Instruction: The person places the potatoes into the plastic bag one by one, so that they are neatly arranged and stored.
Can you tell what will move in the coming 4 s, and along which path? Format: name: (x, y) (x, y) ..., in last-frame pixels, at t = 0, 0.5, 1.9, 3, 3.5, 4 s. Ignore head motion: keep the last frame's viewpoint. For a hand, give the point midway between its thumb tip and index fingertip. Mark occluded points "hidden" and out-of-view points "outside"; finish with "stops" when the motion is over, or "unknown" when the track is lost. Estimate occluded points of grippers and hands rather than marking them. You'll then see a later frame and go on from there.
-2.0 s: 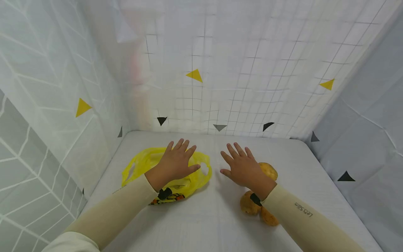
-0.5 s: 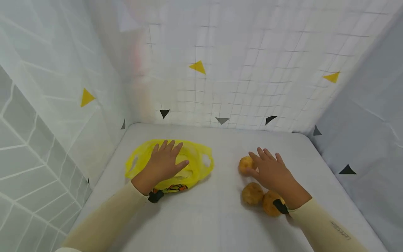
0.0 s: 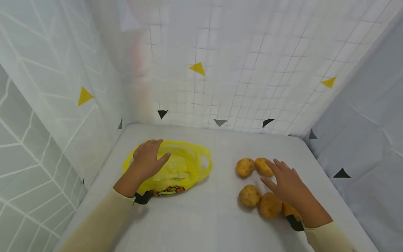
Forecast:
small oval yellow potato: (291, 211) (291, 211) (291, 209) (259, 166) (229, 155) (204, 152)
left hand: (170, 148) (143, 146) (138, 162) stops
right hand: (267, 170) (282, 183) (287, 209) (258, 163) (229, 154) (204, 152)

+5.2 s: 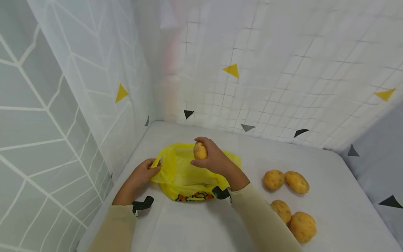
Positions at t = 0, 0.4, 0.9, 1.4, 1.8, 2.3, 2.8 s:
small oval yellow potato: (200, 151) (191, 151) (186, 153) (182, 156) (181, 158) stops
right hand: (197, 151) (189, 151) (183, 151) (180, 155) (180, 157) (181, 156) (184, 158)

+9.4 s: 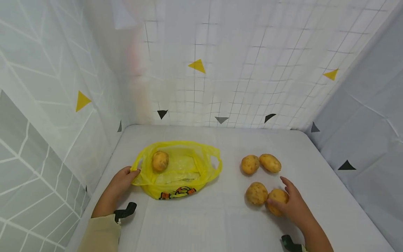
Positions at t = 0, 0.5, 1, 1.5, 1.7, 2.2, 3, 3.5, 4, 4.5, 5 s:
large round yellow potato: (278, 202) (278, 202) (277, 201) (277, 201) (276, 201) (277, 201) (278, 201) (279, 200) (278, 195) (274, 189) (271, 185)
right hand: (278, 187) (281, 192) (277, 196) (277, 197) (277, 196) (277, 196) (279, 195) (280, 194) (279, 189) (276, 184) (272, 180)

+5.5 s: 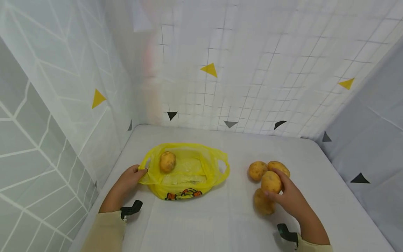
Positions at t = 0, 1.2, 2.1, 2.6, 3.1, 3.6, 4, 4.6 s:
large round yellow potato: (271, 183) (247, 169) (231, 160) (222, 158) (212, 156) (204, 156) (197, 157) (188, 156)
right hand: (271, 178) (249, 165) (232, 157) (223, 155) (213, 153) (204, 154) (197, 154) (188, 153)

